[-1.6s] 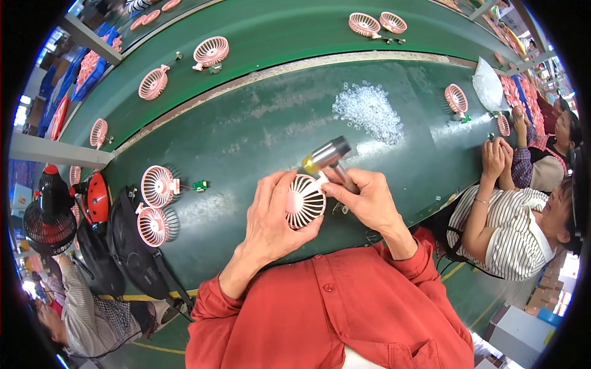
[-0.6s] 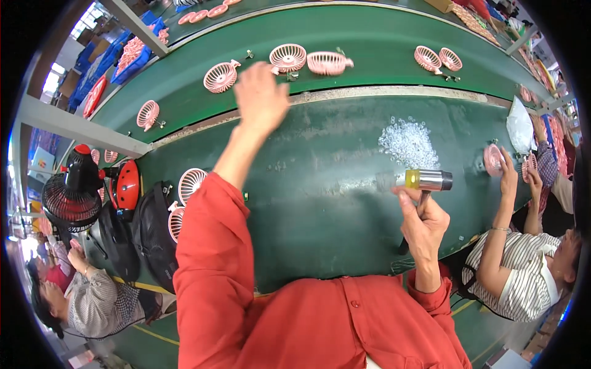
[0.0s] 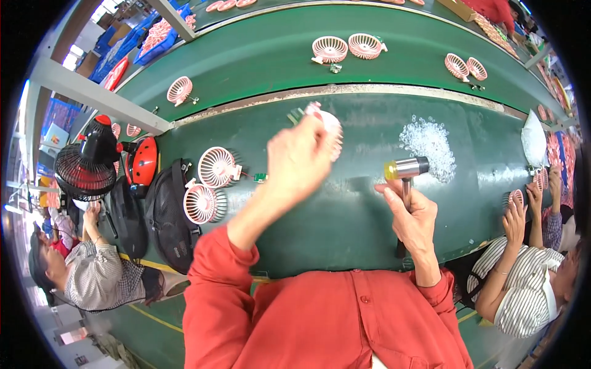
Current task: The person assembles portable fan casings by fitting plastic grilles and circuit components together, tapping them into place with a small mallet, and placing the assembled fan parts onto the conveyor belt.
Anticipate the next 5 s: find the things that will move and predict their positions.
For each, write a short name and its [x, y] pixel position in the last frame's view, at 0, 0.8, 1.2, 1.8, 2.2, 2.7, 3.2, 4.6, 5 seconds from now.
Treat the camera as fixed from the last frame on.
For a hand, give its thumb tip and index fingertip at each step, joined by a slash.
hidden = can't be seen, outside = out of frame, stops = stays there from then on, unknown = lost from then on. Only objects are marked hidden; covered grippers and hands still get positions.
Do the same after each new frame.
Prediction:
small mallet with yellow and black tips: [406, 173] [389, 157] [369, 156] [389, 135] [387, 142] [399, 144] [388, 179] [356, 226] [354, 248]
pink fan casing with circuit board: [323, 135] [377, 204] [377, 205] [381, 192] [386, 193] [383, 184] [366, 170] [375, 175] [390, 183]
left hand: [332, 130]/[320, 132] [336, 191]/[340, 195] [357, 207]/[363, 221] [367, 206]/[380, 212] [372, 205]/[385, 212] [368, 198]/[382, 202] [353, 186]/[361, 183] [361, 212]/[351, 183] [362, 221]/[339, 176]
right hand: [386, 193]/[386, 182] [391, 177]/[386, 194] [376, 171]/[371, 189] [382, 157]/[388, 174] [383, 168]/[388, 174] [393, 165]/[401, 179] [370, 210]/[377, 201] [370, 237]/[372, 216] [372, 236]/[376, 207]

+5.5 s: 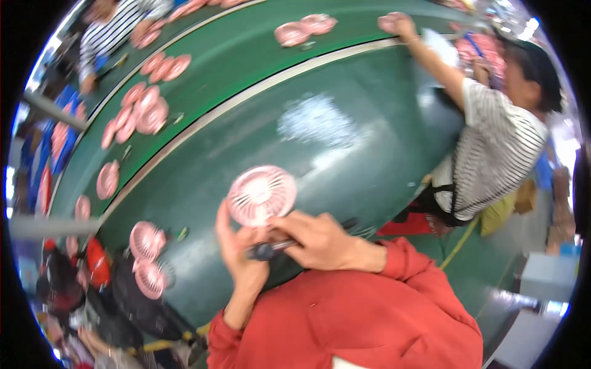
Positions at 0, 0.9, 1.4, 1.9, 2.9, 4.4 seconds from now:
small mallet with yellow and black tips: [267, 249] [252, 239] [244, 241] [264, 170] [310, 131] [299, 160]
pink fan casing with circuit board: [261, 196] [258, 195] [270, 201] [269, 231] [247, 236] [244, 247]
left hand: [258, 228]/[217, 206] [258, 228]/[231, 205] [258, 231]/[246, 210] [280, 248]/[267, 232] [278, 244]/[273, 231] [291, 240]/[261, 205]
right hand: [287, 242]/[274, 223] [282, 236]/[265, 216] [276, 240]/[263, 229] [268, 206]/[273, 207] [315, 153]/[321, 151] [292, 190]/[287, 201]

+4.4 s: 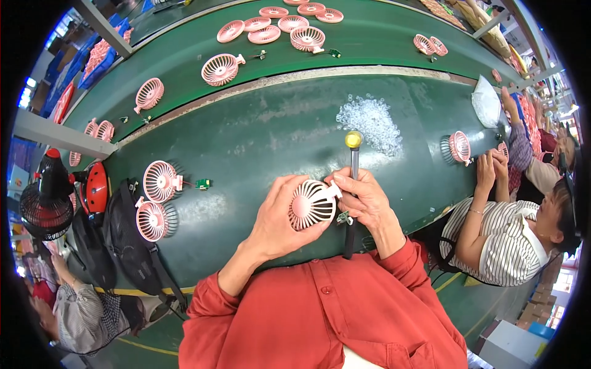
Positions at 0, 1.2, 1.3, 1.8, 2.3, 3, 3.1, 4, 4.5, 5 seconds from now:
small mallet with yellow and black tips: [354, 149] [382, 158] [383, 165] [346, 156] [350, 144] [314, 158] [306, 179] [313, 177] [296, 205] [328, 141]
pink fan casing with circuit board: [311, 204] [195, 54] stops
pink fan casing with circuit board: [220, 69] [220, 69] [220, 69] [298, 140] [315, 183] [285, 172] [284, 168] [287, 172] [299, 187] [304, 193]
left hand: [322, 222]/[307, 178] [226, 82]/[224, 63] [236, 83]/[237, 67] [308, 130]/[311, 134] [271, 178]/[274, 170] [294, 191]/[305, 190] [290, 190]/[302, 186] [291, 190]/[294, 183] [285, 191]/[300, 200] [311, 215]/[314, 197]
right hand: [338, 174]/[329, 183] [357, 175]/[358, 186] [356, 179]/[362, 195] [332, 183]/[339, 161] [341, 165]/[336, 176] [310, 179]/[312, 171] [306, 200]/[308, 178] [326, 203]/[328, 196] [313, 209]/[316, 206] [326, 170]/[334, 175]

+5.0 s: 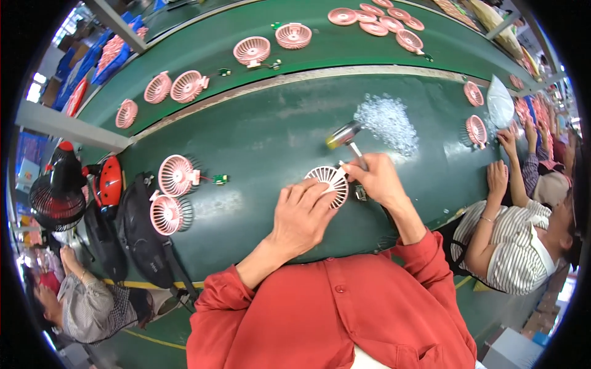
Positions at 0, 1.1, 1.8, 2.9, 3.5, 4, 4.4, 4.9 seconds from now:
small mallet with yellow and black tips: [347, 139] [351, 114] [370, 126] [369, 148] [361, 151] [367, 162] [379, 150] [418, 173]
pink fan casing with circuit board: [326, 187] [298, 193] [311, 196] [331, 205] [315, 204] [326, 194] [244, 153] [209, 58]
pink fan casing with circuit board: [127, 113] [127, 113] [127, 113] [127, 113] [127, 113] [127, 113] [127, 113] [202, 69]
left hand: [329, 211]/[334, 194] [298, 209]/[300, 195] [319, 213]/[306, 175] [337, 222]/[330, 179] [328, 218]/[318, 177] [333, 214]/[315, 172] [255, 150]/[253, 146] [204, 85]/[200, 68]
right hand: [345, 167]/[352, 173] [361, 131]/[364, 128] [372, 151]/[378, 151] [356, 178]/[346, 184] [343, 190]/[339, 189] [349, 190]/[347, 189] [361, 168]/[364, 173] [391, 176]/[393, 187]

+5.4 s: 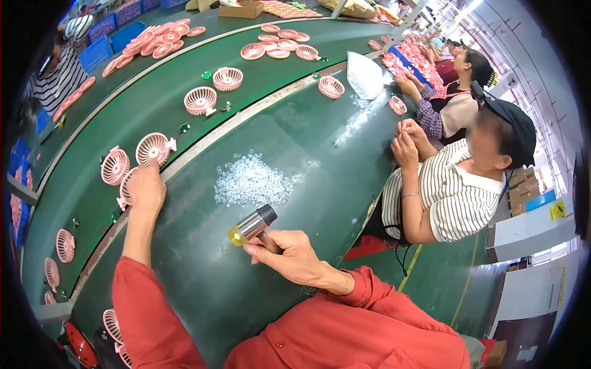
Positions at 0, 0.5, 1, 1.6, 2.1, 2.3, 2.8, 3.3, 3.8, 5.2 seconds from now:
small mallet with yellow and black tips: [256, 228] [257, 224] [258, 226] [216, 267] [210, 259] [227, 234] [216, 216] [181, 236] [206, 248] [219, 286]
pink fan casing with circuit board: [153, 149] [155, 288] [100, 252] [210, 313] [207, 306] [211, 288] [200, 288] [194, 304] [176, 301] [206, 293]
pink fan casing with circuit board: [131, 187] [124, 262] [92, 236] [173, 287] [159, 296] [131, 304] [120, 306] stops
left hand: [151, 176]/[153, 164] [136, 292]/[135, 284] [101, 267]/[103, 266] [201, 314]/[204, 304] [182, 314]/[174, 298] [154, 320]/[146, 305] [188, 296]/[180, 274] [218, 288]/[224, 274] [206, 289]/[214, 275] [210, 288]/[224, 284]
right hand: [251, 247]/[265, 252] [255, 246]/[253, 246] [254, 248]/[262, 256] [232, 275]/[237, 268] [225, 272]/[234, 266] [232, 253]/[247, 254] [224, 244]/[242, 244] [204, 254]/[227, 243] [213, 272]/[214, 254] [237, 285]/[233, 281]

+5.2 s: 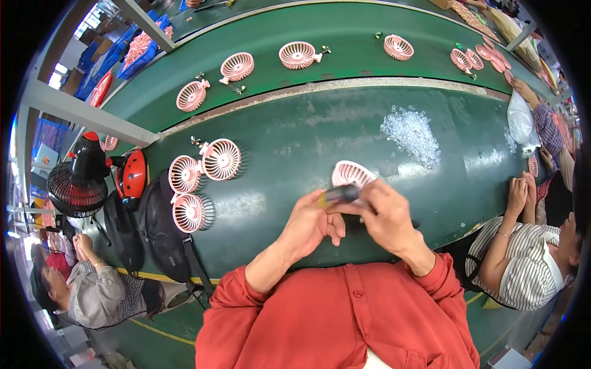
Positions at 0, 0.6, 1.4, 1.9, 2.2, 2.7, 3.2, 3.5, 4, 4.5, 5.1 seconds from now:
small mallet with yellow and black tips: [341, 196] [365, 163] [394, 140] [396, 148] [379, 160] [389, 162] [386, 155] [397, 148] [414, 172] [375, 163] [367, 146]
pink fan casing with circuit board: [355, 182] [337, 192] [328, 200] [333, 200] [349, 208] [350, 205] [343, 197] [299, 148] [212, 83] stops
pink fan casing with circuit board: [191, 96] [191, 96] [191, 96] [191, 96] [191, 96] [191, 96] [191, 96] [191, 96] [266, 70] [345, 154] [348, 184]
left hand: [334, 191]/[343, 198] [345, 215]/[349, 198] [331, 222]/[333, 204] [339, 215]/[328, 180] [350, 226]/[346, 186] [353, 222]/[344, 182] [349, 214]/[335, 173] [301, 157]/[287, 138] [264, 89]/[261, 82] [346, 146]/[354, 151] [329, 186]/[339, 192]
right hand: [357, 204]/[358, 198] [372, 181]/[382, 182] [394, 155]/[400, 159] [388, 173]/[385, 174] [374, 182]/[365, 190] [376, 183]/[364, 187] [366, 188]/[361, 183] [381, 171]/[378, 166] [393, 186]/[392, 191] [361, 184]/[368, 160] [367, 162]/[368, 180]

